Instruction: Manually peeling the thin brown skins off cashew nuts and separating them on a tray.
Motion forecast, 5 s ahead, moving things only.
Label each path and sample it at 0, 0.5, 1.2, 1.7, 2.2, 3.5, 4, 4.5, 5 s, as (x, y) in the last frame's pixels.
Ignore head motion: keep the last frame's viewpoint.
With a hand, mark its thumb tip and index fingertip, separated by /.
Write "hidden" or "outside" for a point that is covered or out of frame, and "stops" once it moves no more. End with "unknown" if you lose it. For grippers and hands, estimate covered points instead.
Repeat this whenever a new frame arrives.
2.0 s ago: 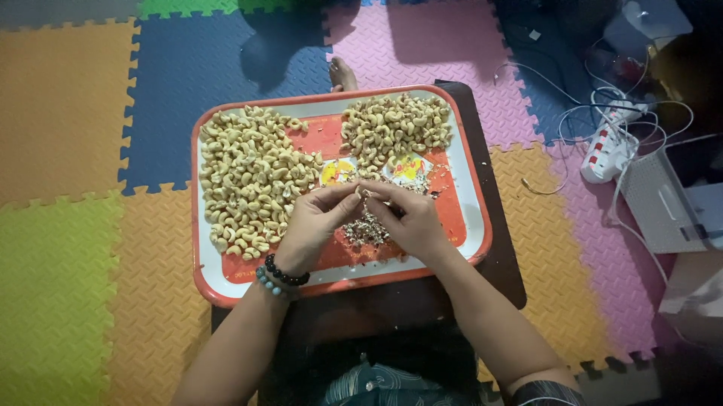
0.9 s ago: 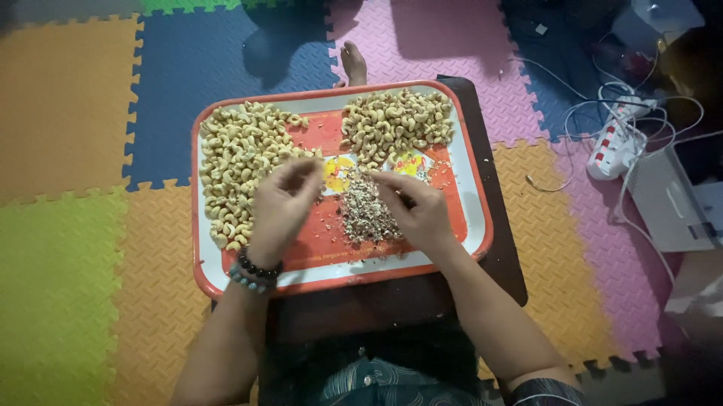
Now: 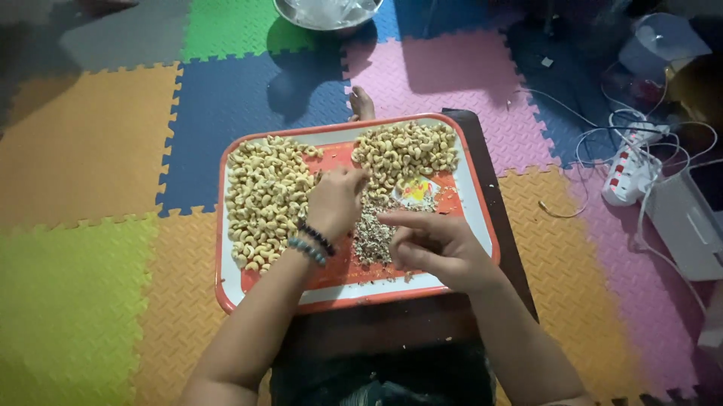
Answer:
small peeling knife with thin dark handle: (413, 238) (400, 220) (387, 230) (385, 218) (389, 220) (545, 92) (403, 215) (389, 225) (387, 220)
left hand: (363, 186)/(367, 181) (347, 202)/(350, 190) (342, 199)/(345, 190) (345, 201)/(348, 188) (359, 210)/(356, 199) (359, 216)/(360, 201) (361, 210)/(352, 196) (365, 215)/(358, 203) (363, 213)/(356, 201)
right hand: (400, 251)/(380, 217) (382, 219)/(370, 195) (368, 222)/(356, 205) (368, 208)/(356, 188) (370, 211)/(360, 191) (558, 61)/(566, 36) (380, 212)/(373, 191) (368, 211)/(356, 197) (369, 212)/(357, 194)

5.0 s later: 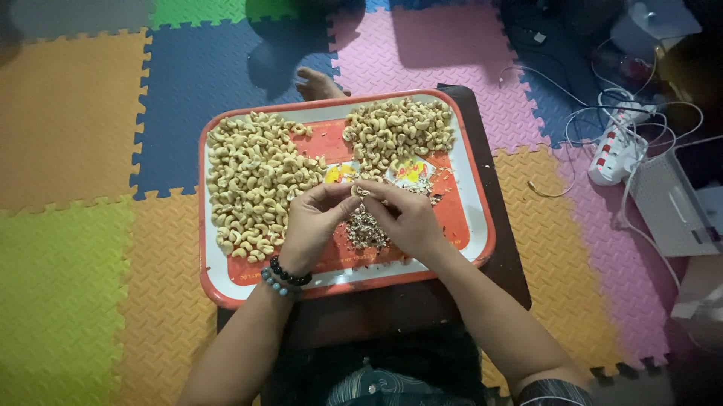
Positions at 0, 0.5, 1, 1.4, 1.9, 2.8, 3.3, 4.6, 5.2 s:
small peeling knife with thin dark handle: (389, 206) (390, 205) (385, 209) (392, 203) (388, 208) (384, 214) hidden (395, 205) (436, 179)
left hand: (362, 199)/(355, 186) (355, 196)/(354, 178) (358, 197)/(357, 184) (355, 195)/(354, 181) (346, 189)/(352, 179) (346, 189)/(353, 189) (351, 191)/(353, 192) (361, 197)/(357, 195) (352, 169)/(367, 162)
right hand: (369, 197)/(357, 179) (369, 199)/(360, 180) (369, 196)/(357, 188) (369, 198)/(363, 176) (365, 198)/(355, 186) (364, 200)/(353, 187) (374, 193)/(357, 181) (375, 192)/(363, 182) (421, 163)/(415, 149)

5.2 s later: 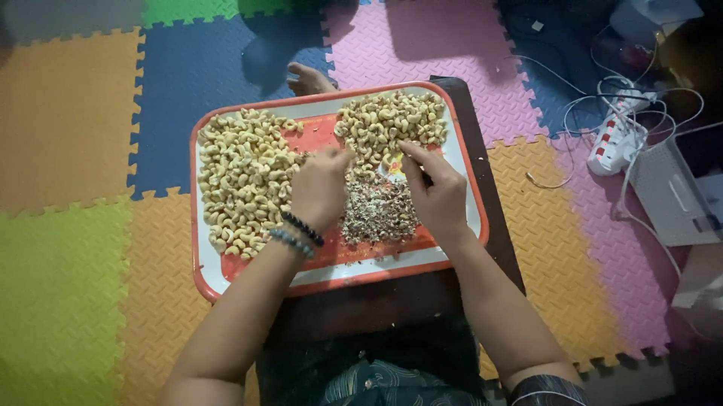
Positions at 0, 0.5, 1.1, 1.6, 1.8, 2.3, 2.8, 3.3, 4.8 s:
small peeling knife with thin dark handle: (423, 173) (414, 179) (383, 205) (386, 202) (383, 202) (380, 207) (384, 200) stops
cashew nut: hidden (358, 159) (347, 194) (349, 190) (345, 189) (345, 189) (351, 191) stops
left hand: (342, 164)/(356, 157) (362, 165)/(357, 154) (356, 201)/(347, 189) (355, 199)/(346, 182) (352, 198)/(347, 182) (352, 200)/(344, 184) (353, 200)/(350, 186) (348, 197)/(348, 184) (349, 195)/(350, 188)
right hand: (407, 156)/(401, 143) (399, 165)/(387, 150) (361, 195)/(350, 182) (363, 190)/(353, 177) (362, 193)/(349, 179) (357, 196)/(347, 179) (364, 186)/(353, 175) (362, 186)/(352, 175) (358, 190)/(347, 181)

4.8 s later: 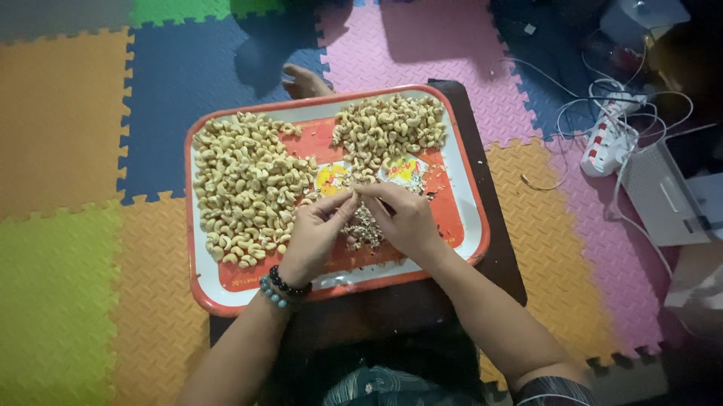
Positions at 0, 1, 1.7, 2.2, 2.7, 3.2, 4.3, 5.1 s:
small peeling knife with thin dark handle: (385, 206) (395, 207) (390, 212) (430, 170) (440, 199) (386, 205) (388, 215) (413, 186)
left hand: (354, 201)/(354, 193) (349, 199)/(353, 189) (351, 201)/(357, 190) (300, 180)/(292, 152) (348, 206)/(350, 183) (357, 208)/(356, 191) (353, 207)/(348, 204) (324, 186)/(327, 188)
right hand: (364, 195)/(354, 187) (371, 196)/(362, 184) (365, 198)/(356, 185) (413, 166)/(415, 147) (396, 180)/(399, 173) (367, 204)/(365, 199) (364, 208)/(355, 200) (394, 179)/(389, 155)

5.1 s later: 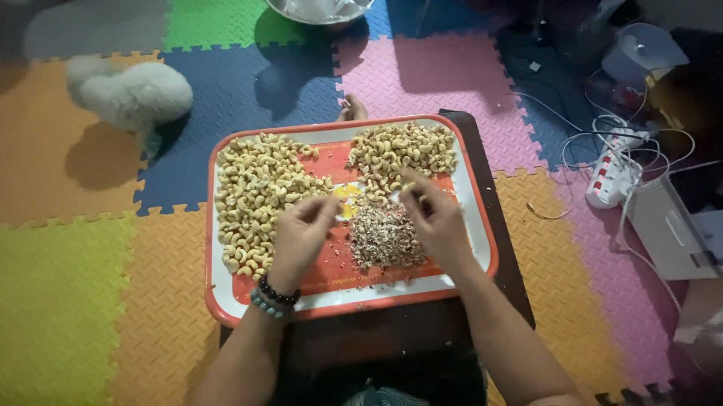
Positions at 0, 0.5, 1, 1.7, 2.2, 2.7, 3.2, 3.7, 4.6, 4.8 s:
small peeling knife with thin dark handle: (423, 203) (441, 215) (394, 221) (396, 228) stops
left hand: (337, 200)/(339, 202) (349, 218)/(349, 205) (365, 223)/(365, 208) stops
right hand: (404, 195)/(399, 173) (403, 198)/(395, 187) (375, 217)/(373, 197) (374, 220)/(366, 198) (375, 220)/(367, 200) (372, 225)/(367, 206) (371, 224)/(365, 203) (373, 219)/(366, 200) stops

